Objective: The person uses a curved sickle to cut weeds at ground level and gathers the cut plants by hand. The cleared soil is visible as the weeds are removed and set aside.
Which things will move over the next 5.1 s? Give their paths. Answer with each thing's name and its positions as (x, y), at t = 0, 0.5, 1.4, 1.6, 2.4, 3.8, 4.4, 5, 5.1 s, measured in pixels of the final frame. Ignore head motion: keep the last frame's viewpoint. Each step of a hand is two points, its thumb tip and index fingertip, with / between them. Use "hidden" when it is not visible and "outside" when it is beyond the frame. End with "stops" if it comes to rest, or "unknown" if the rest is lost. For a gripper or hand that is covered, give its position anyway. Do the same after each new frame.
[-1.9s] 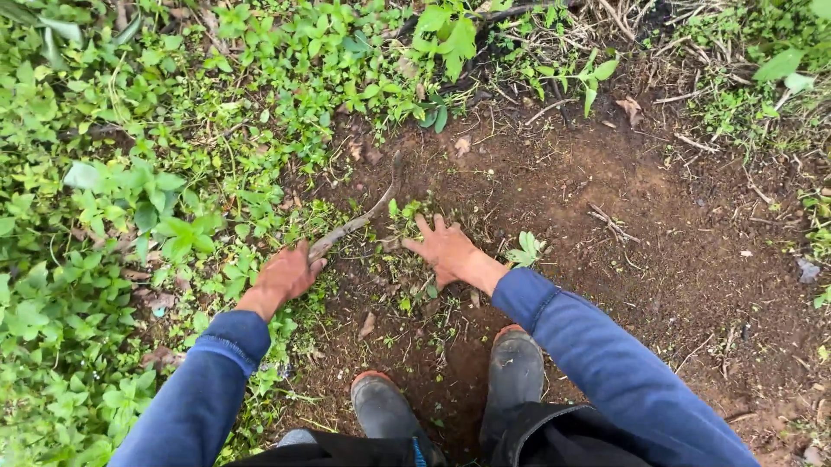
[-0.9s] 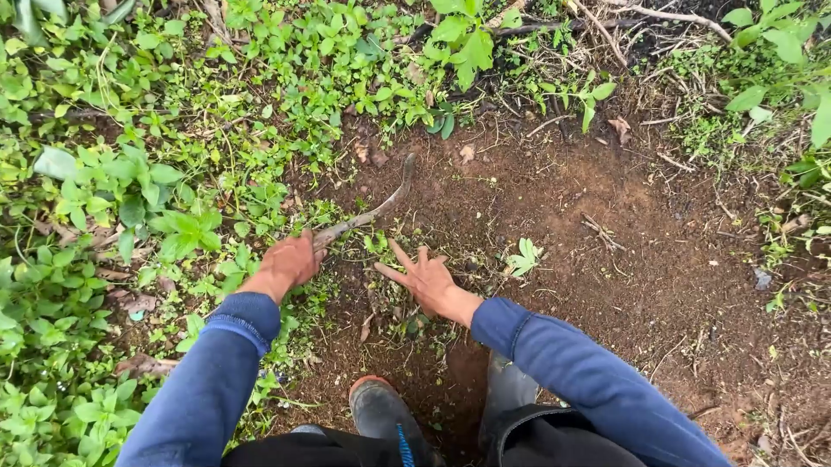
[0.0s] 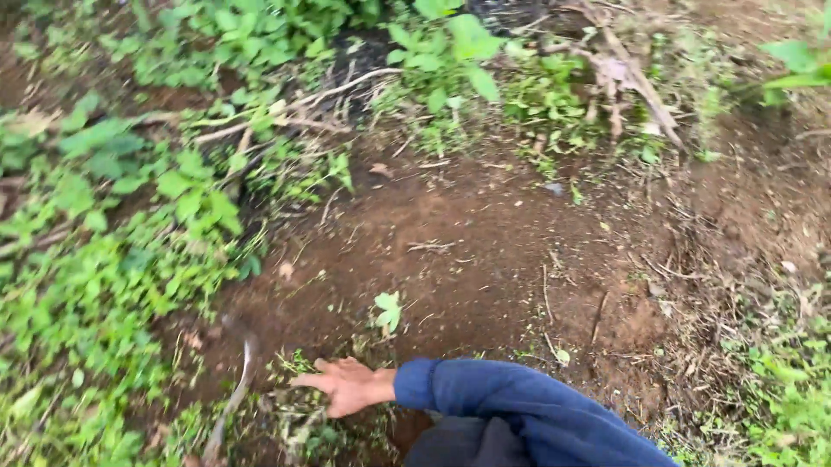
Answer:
curved sickle with wooden handle: hidden hidden (200, 466) outside (271, 455) outside stops
bunch of cut green weeds: (301, 402) (515, 229) hidden hidden hidden hidden hidden hidden hidden
clump of cut weeds and dry leaves: hidden hidden hidden (359, 416) (336, 425) (319, 435) (330, 415) (326, 405) (332, 404)
right hand: (338, 408)/(289, 382) (513, 220)/(517, 215) (417, 335)/(401, 295) (371, 389)/(351, 332) (353, 406)/(329, 381) (334, 460)/(279, 437) (320, 465)/outside (363, 415)/(323, 433) (363, 405)/(342, 432)

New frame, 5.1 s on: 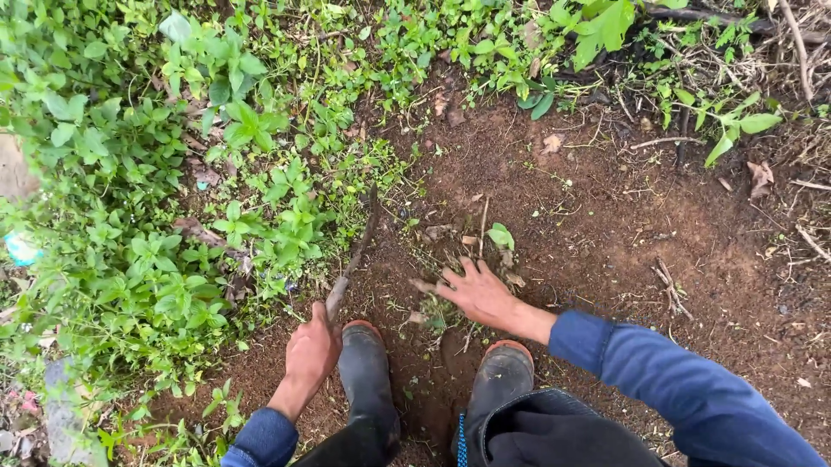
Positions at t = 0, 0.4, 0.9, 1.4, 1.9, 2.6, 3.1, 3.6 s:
curved sickle with wooden handle: (345, 275) (346, 278) (347, 280) (373, 280) (374, 282) (356, 276) (362, 270) (353, 277)
clump of cut weeds and dry leaves: (454, 270) (454, 252) (456, 266) (459, 278) (456, 238) (517, 230) (488, 280) (440, 237)
left hand: (342, 335)/(331, 329) (348, 341)/(339, 337) (332, 318)/(338, 338) (361, 335)/(355, 328) (354, 330)/(349, 329) (347, 323)/(341, 323) (348, 322)/(342, 318) (344, 327)/(340, 326)
right hand: (467, 300)/(435, 291) (478, 261)/(452, 239) (481, 251)/(456, 240) (493, 316)/(462, 265) (463, 259)/(473, 218) (511, 249)/(516, 217) (489, 307)/(489, 273) (424, 247)/(432, 205)

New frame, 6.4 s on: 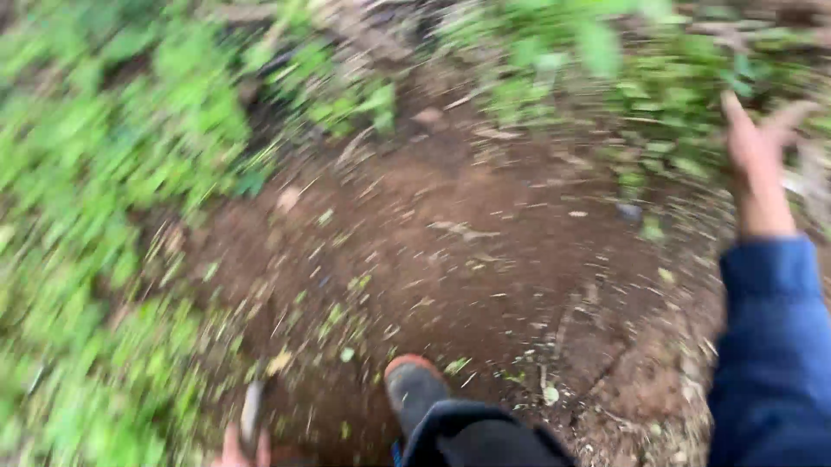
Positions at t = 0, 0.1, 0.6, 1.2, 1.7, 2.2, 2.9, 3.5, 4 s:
curved sickle with wooden handle: (255, 387) (242, 402) (247, 445) (227, 464) outside outside outside (239, 451) (233, 456)
small handful of weed scraps and soil: hidden hidden hidden (295, 335) (240, 355) (238, 345) (225, 369) (303, 361) (334, 335)
left hand: (267, 439)/(233, 431) (260, 448)/(236, 445) outside outside outside outside outside outside outside
right hand: (717, 109)/(780, 103) (586, 179)/(633, 152) (330, 386)/(294, 342) (289, 382)/(261, 382) (241, 365)/(232, 357) (236, 348)/(234, 345) (231, 374)/(228, 373) (338, 418)/(283, 377) (335, 372)/(310, 347)

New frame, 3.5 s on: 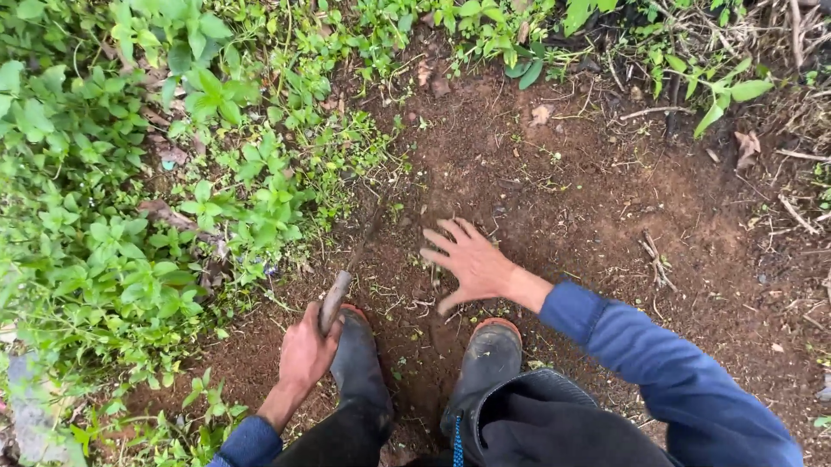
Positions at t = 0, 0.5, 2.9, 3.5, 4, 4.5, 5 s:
curved sickle with wooden handle: (345, 274) (342, 274) hidden (378, 270) (345, 274) stops
small handful of weed scraps and soil: (444, 253) (481, 255) hidden hidden hidden hidden hidden
right hand: (438, 319)/(417, 251) (459, 282)/(453, 246) outside (497, 296)/(499, 250) (411, 332)/(380, 296) (456, 301)/(446, 283) (416, 347)/(396, 328)

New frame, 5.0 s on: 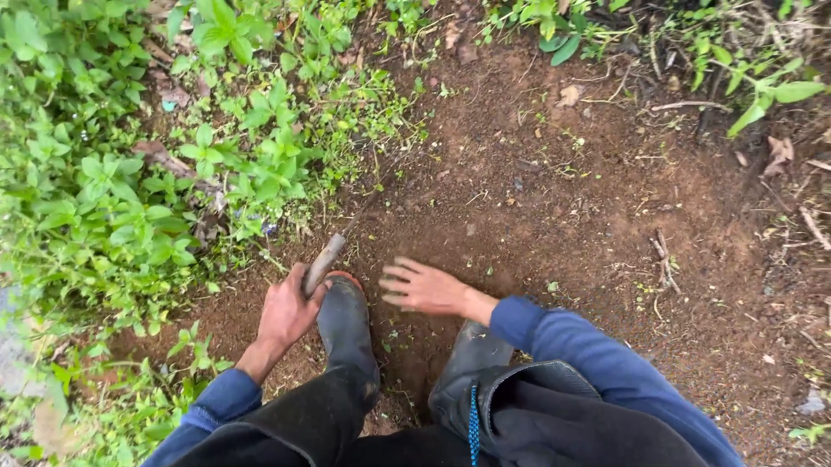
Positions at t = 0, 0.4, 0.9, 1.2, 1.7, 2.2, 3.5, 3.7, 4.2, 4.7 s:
left hand: (326, 287)/(318, 282) (325, 289)/(315, 280) (324, 285)/(311, 282) (324, 285)/(313, 281) (325, 285)/(314, 280) (329, 289)/(316, 283) (330, 287)/(318, 279) (330, 289)/(318, 279) (329, 281)/(315, 278) (352, 246)/(326, 240)
right hand: (401, 316)/(383, 295) (407, 297)/(407, 294) (464, 261)/(466, 254) (547, 166)/(559, 148) (570, 184)/(589, 180) (518, 228)/(521, 229) (443, 271)/(446, 215) (453, 308)/(430, 263) (450, 271)/(452, 260) outside

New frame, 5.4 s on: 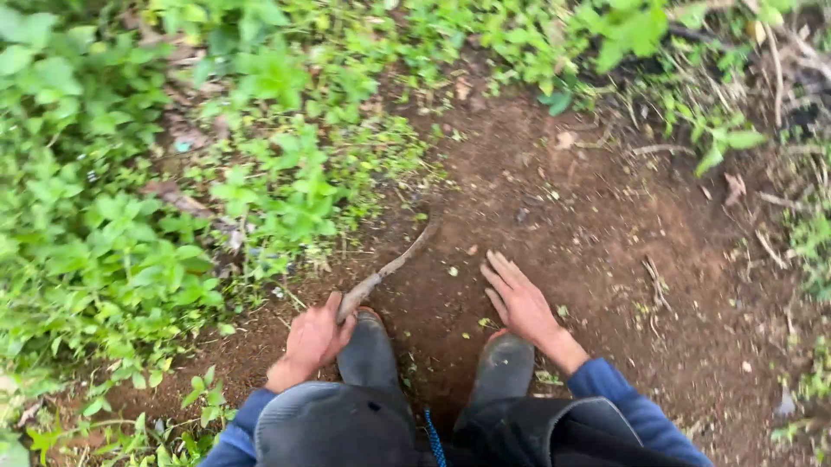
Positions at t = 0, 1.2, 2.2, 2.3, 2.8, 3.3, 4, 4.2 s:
curved sickle with wooden handle: (377, 278) (310, 292) (329, 316) (331, 309) (324, 290) (317, 303) (304, 374) (246, 368)
leafy green weed sprig: hidden (280, 247) (280, 247) (280, 247) (280, 247) (280, 247) (273, 285) (155, 257)
left hand: (351, 321)/(339, 309) (305, 313)/(300, 310) (327, 353)/(303, 358) (327, 337)/(303, 337) (325, 311)/(312, 321) (310, 353)/(296, 341) (284, 405)/(282, 439) (232, 398)/(258, 425)
right hand: (488, 293)/(482, 270) (364, 301)/(354, 299) (338, 276)/(318, 251) (338, 278)/(330, 271) (349, 248)/(342, 245) (327, 200)/(320, 189) (284, 185)/(276, 183) (288, 291)/(247, 245)

